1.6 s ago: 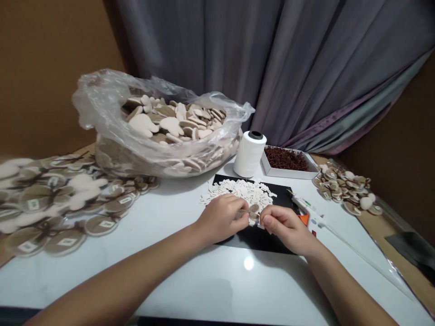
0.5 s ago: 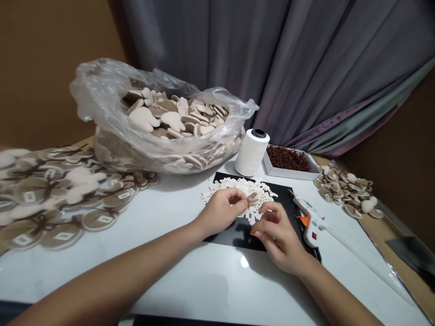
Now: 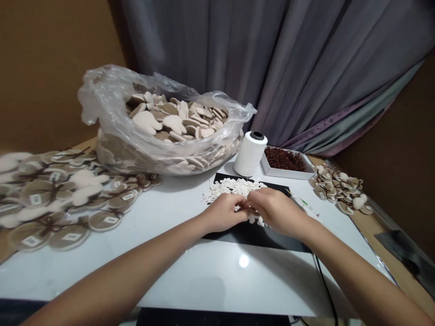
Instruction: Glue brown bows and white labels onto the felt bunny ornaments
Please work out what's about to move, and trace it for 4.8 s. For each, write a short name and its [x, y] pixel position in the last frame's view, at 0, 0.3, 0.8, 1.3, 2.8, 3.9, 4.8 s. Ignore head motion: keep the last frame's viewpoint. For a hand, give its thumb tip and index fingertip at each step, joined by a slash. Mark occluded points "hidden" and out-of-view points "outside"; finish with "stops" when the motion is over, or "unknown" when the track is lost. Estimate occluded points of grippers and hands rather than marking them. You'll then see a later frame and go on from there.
brown felt bunny ornament: [246, 206] [252, 206] [245, 209] [253, 204] [252, 202] [250, 201] [249, 191]
left hand: [246, 213]/[248, 215] [249, 208]/[248, 210] [249, 211]/[247, 213] [250, 207]/[251, 209] [247, 204]/[248, 204] [246, 205]/[247, 205] [243, 196]/[246, 198]
right hand: [256, 203]/[254, 213] [262, 217]/[259, 227] [261, 211]/[253, 219] [258, 208]/[261, 219] [252, 218]/[256, 215] [254, 214]/[251, 221] [247, 207]/[248, 204]

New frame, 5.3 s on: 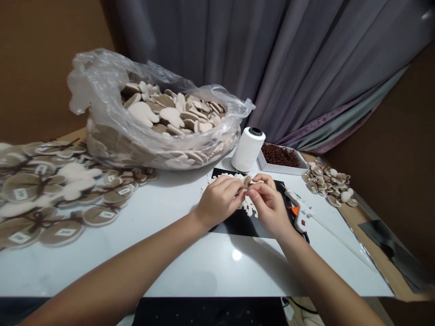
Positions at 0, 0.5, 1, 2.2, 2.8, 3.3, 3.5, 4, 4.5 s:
brown felt bunny ornament: [247, 184] [245, 183] [245, 186] [244, 185] [242, 189] [245, 195] [244, 192] [246, 191] [247, 187]
left hand: [243, 190]/[245, 191] [241, 185]/[241, 189] [241, 187]/[242, 190] [247, 191]/[242, 180] [251, 190]/[241, 196] [248, 184]/[246, 198] [251, 190]/[246, 197] [245, 191]/[243, 181] [251, 192]/[246, 183]
right hand: [251, 190]/[247, 197] [246, 193]/[243, 201] [246, 193]/[243, 202] [252, 185]/[249, 187] [251, 187]/[247, 188] [253, 187]/[248, 189] [253, 187]/[249, 190] [256, 187]/[251, 189] [254, 190]/[251, 187]

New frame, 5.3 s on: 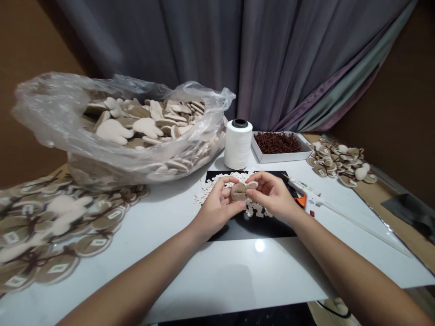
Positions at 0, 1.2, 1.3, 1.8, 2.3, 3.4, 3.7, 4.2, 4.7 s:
brown felt bunny ornament: [240, 192] [222, 184] [222, 185] [213, 175] [220, 186] [205, 180] [229, 203] [230, 194] [252, 207]
left hand: [247, 201]/[238, 184] [224, 187]/[212, 175] [227, 189]/[215, 175] [215, 177]/[201, 173] [227, 189]/[219, 176] [212, 181]/[198, 174] [235, 203]/[221, 187] [241, 201]/[225, 189] [255, 208]/[249, 207]
right hand: [245, 192]/[247, 186] [235, 188]/[231, 188] [235, 182]/[233, 185] [227, 188]/[224, 190] [229, 177]/[230, 181] [218, 179]/[217, 185] [226, 169]/[224, 172] [251, 192]/[248, 204] [255, 190]/[251, 199]

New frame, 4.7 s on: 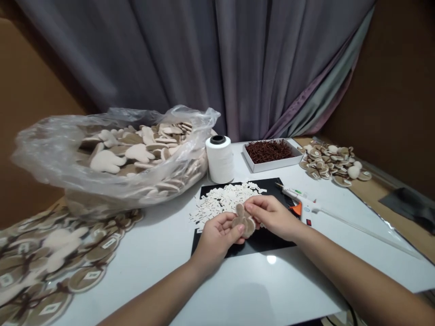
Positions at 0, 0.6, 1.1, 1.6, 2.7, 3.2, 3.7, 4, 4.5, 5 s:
brown felt bunny ornament: [245, 223] [242, 220] [239, 223] [239, 217] [234, 207] stops
white hot glue gun: [304, 202] [304, 202] [304, 202] [304, 202] [321, 187] [281, 219] stops
left hand: [247, 224]/[243, 223] [242, 219]/[237, 221] [243, 222]/[233, 223] [230, 206]/[228, 207] [236, 212]/[237, 198] [238, 211]/[239, 200] stops
right hand: [244, 205]/[243, 214] [240, 215]/[246, 222] [240, 216]/[246, 226] [242, 207]/[245, 217] [304, 208]/[305, 205] [273, 233]/[270, 241] [271, 234]/[272, 244] stops

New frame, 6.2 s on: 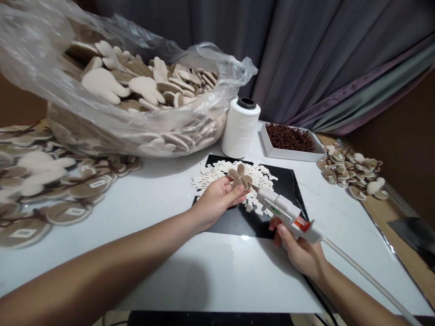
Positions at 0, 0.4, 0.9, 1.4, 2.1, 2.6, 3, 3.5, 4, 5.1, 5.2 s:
brown felt bunny ornament: [241, 177] [241, 178] [241, 178] [241, 178] [241, 177] [248, 183] [249, 187] [241, 177] [244, 180] [257, 194] [255, 193]
white hot glue gun: [287, 213] [290, 212] [291, 212] [291, 211] [291, 209] [324, 190] [322, 183] [349, 183] stops
small white label: hidden hidden hidden hidden hidden hidden hidden [270, 197] [271, 197] [262, 204] [261, 203]
left hand: [247, 185]/[248, 180] [247, 185]/[248, 180] [248, 185]/[247, 180] [247, 184]/[248, 180] [246, 184]/[246, 180] [251, 191]/[253, 187] [251, 196]/[250, 195] [245, 186]/[241, 185] [247, 188]/[241, 188] [259, 205]/[250, 202] [260, 206]/[251, 202]

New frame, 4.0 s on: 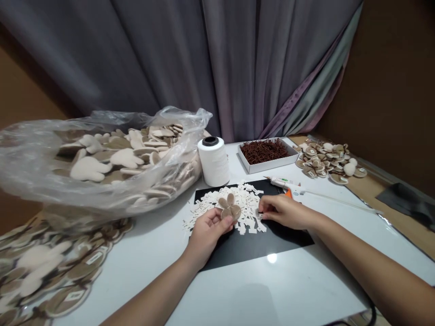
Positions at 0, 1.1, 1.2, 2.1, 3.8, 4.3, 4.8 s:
brown felt bunny ornament: [230, 208] [243, 219] [241, 218] [241, 217] [251, 206] [251, 212] [246, 220]
small white label: [260, 216] [249, 227] [248, 226] [248, 221] [256, 213] [256, 218] [253, 228]
left hand: [233, 216]/[231, 216] [246, 229]/[241, 227] [247, 229]/[241, 227] [245, 227]/[240, 224] unknown
right hand: [263, 216]/[264, 217] [247, 229]/[251, 222] [244, 228]/[250, 226] [254, 213]/[254, 218] [258, 221]/[258, 217] [257, 225]/[259, 221] [254, 236]/[256, 232]

